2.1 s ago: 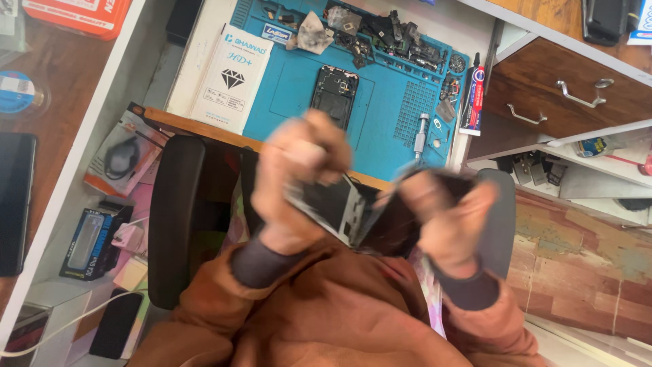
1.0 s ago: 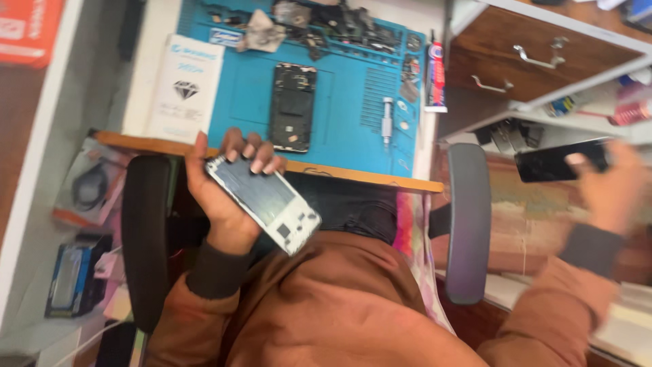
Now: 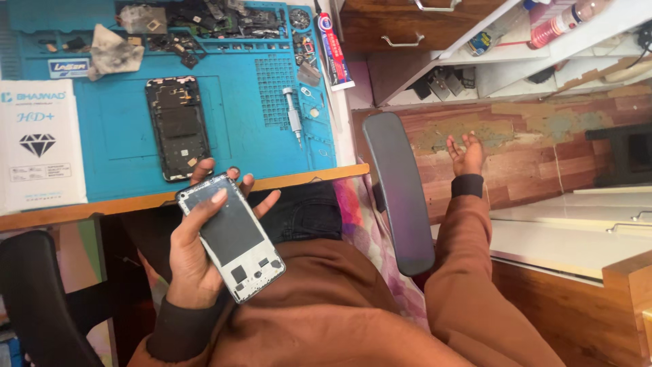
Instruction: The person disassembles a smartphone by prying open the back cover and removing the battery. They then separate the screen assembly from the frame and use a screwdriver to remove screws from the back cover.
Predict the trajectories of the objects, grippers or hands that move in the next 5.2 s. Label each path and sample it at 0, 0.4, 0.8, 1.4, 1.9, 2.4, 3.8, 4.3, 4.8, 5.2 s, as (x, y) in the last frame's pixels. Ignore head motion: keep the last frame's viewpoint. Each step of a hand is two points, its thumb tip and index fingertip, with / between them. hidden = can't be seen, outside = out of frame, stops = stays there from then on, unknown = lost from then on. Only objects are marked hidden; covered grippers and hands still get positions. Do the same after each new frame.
silver and black phone frame: (231, 238) (226, 206) (170, 202) (174, 195) (240, 233) (104, 240) (161, 265) (114, 232) (93, 226) (141, 221)
left hand: (220, 196)/(210, 160) (181, 150)/(193, 114) (133, 145)/(122, 112) (157, 146)/(132, 139) (277, 241)/(273, 243) outside (149, 287)/(209, 210) (58, 217)/(114, 158) (41, 212)/(90, 160) (107, 206)/(137, 157)
right hand: (470, 125)/(473, 124) (415, 75)/(419, 97) (234, 280)/(224, 256) (243, 244)/(238, 234) (262, 231)/(244, 213) (417, 136)/(410, 129) (154, 61)/(183, 90) outside outside (170, 10)/outside

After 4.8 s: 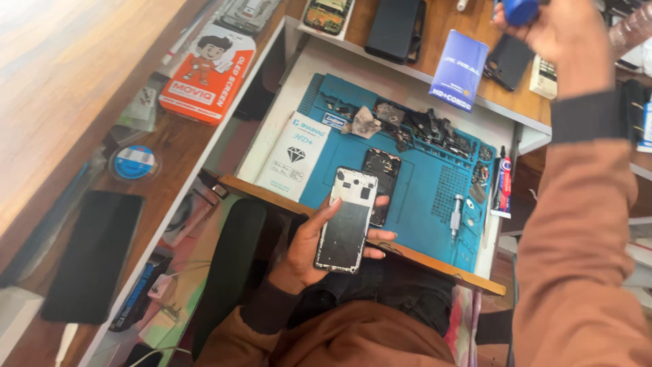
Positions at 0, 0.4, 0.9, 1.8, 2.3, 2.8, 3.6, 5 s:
silver and black phone frame: (346, 220) (371, 233) (371, 241) (355, 196) (367, 190) (354, 189) stops
blue electric rotary tool with thin metal shaft: (520, 9) (495, 103) (468, 71) (462, 292) (414, 355) (417, 346) (424, 342) (418, 324)
left hand: (335, 197)/(366, 181) (367, 213)/(390, 192) (371, 224)/(384, 199) (319, 169)/(379, 171) (326, 173)/(389, 170) (316, 172)/(378, 161) (320, 175)/(378, 161) (322, 175)/(380, 160)
right hand: outside (447, 118)/(493, 92) (453, 83)/(477, 65) (488, 274)/(441, 272) (417, 346)/(378, 318) (414, 328)/(385, 315) (420, 322)/(390, 310) (415, 312)/(394, 289)

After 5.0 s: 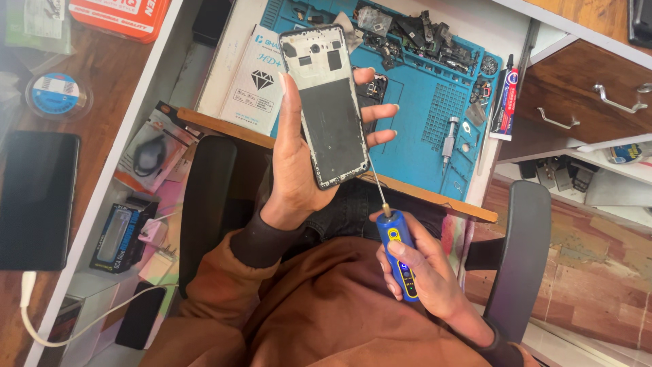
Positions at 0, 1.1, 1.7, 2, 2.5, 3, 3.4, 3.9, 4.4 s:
silver and black phone frame: (326, 106) (327, 107) (337, 119) (342, 127) (353, 132) (348, 131) (352, 139) (362, 143) (367, 150)
blue electric rotary tool with thin metal shaft: (399, 255) (404, 266) (404, 258) (405, 253) (408, 246) (408, 259) (412, 259) (417, 251) (420, 241)
left hand: (277, 83)/(353, 64) (275, 96)/(356, 73) (287, 102)/(359, 76) (292, 105)/(364, 80) (306, 109)/(377, 89) (296, 102)/(382, 90) (385, 155)/(386, 99) (398, 165)/(404, 111) (400, 163)/(406, 121)
right hand: (396, 242)/(376, 220) (397, 253)/(380, 232) (397, 248)/(383, 229) (399, 243)/(384, 227) (403, 235)/(387, 220) (401, 248)/(387, 233) (406, 248)/(392, 231) (409, 241)/(399, 223) (411, 233)/(404, 206)

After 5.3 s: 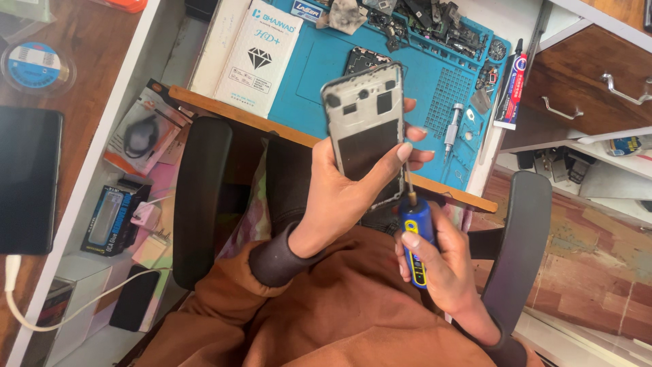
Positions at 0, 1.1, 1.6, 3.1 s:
silver and black phone frame: (366, 137) (366, 137) (369, 141) (387, 157)
blue electric rotary tool with thin metal shaft: (417, 241) (413, 232) (416, 224) (443, 207)
left hand: (402, 147)/(409, 111) (397, 150)/(404, 113) (398, 152)/(406, 121) (414, 167)/(417, 136)
right hand: (407, 234)/(401, 214) (402, 226)/(399, 207) (404, 222)/(403, 198) (424, 205)/(427, 178)

